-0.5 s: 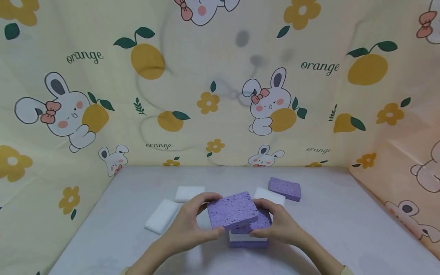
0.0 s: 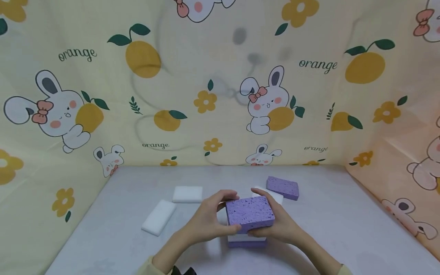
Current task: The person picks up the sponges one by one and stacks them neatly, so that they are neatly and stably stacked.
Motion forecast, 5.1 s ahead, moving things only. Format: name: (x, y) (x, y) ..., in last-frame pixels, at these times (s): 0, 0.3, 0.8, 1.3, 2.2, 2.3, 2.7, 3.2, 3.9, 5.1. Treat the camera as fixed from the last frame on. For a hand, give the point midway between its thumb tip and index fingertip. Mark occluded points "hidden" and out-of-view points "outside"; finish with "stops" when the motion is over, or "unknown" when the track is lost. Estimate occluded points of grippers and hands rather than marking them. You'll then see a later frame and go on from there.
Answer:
white sponge: (274, 196) (274, 196) (274, 196) (274, 196) (274, 196) (274, 196) (274, 196) (262, 193) stops
right hand: (257, 210) (257, 211) (257, 213) (256, 215) (264, 207) (270, 198) (278, 197) (280, 197) (279, 199) (276, 202)

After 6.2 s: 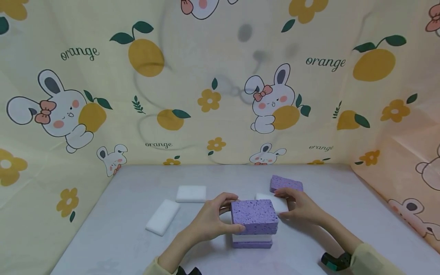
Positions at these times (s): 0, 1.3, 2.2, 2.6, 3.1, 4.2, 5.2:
purple sponge: (254, 214) (254, 214) (255, 225) stops
white sponge: (272, 202) (273, 187) (251, 208) (251, 209) (253, 211) stops
right hand: (281, 204) (286, 187) (267, 206) stops

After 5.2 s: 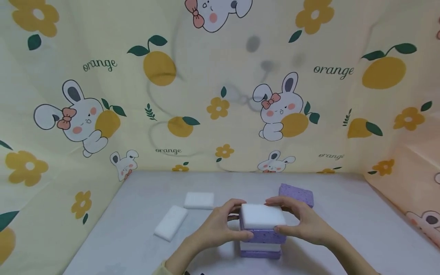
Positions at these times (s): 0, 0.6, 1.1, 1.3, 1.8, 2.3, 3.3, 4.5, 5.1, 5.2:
white sponge: (170, 222) (170, 222) (170, 222) (170, 222) (170, 222) (173, 221) (171, 224) (175, 220) (182, 210) (185, 209)
left hand: (256, 218) (217, 218) (181, 210) (179, 211) (177, 208) (180, 213) (178, 219) (183, 215) (186, 209) (188, 208)

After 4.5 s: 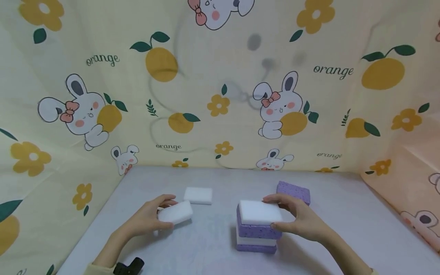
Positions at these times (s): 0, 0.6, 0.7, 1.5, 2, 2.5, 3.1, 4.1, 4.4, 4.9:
white sponge: (261, 212) (261, 212) (261, 212) (261, 212) (262, 222) stops
white sponge: (175, 214) (181, 204) (184, 203) (225, 201) (260, 208) stops
left hand: (182, 210) (185, 204) (188, 203) (222, 200) (256, 201) (260, 201) (258, 201) (258, 206) stops
right hand: (273, 212) (274, 213) (273, 213) (274, 211) (275, 208) (274, 208) (275, 208) (273, 209) (282, 204) (300, 193)

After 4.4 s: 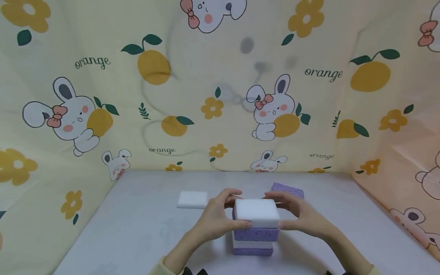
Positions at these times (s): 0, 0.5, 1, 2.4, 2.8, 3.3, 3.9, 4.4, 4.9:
purple sponge: (288, 190) (288, 190) (286, 193) (285, 193) (285, 195) (285, 196) (286, 187) (275, 185) (262, 194)
right hand: (277, 205) (294, 193) (291, 192) (290, 193) unknown

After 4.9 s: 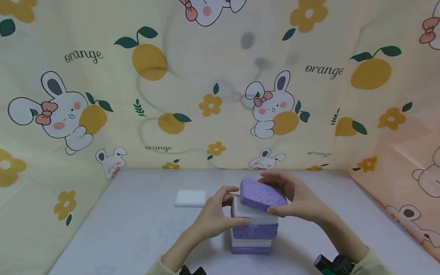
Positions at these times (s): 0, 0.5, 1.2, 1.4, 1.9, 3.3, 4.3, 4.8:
purple sponge: (263, 195) (259, 198) (257, 201) (257, 200) (259, 201) stops
left hand: (251, 204) (251, 204) (250, 205) (251, 204) (249, 205) (192, 186) (190, 195) (190, 196)
right hand: (271, 191) (264, 193) (261, 198) (263, 197) stops

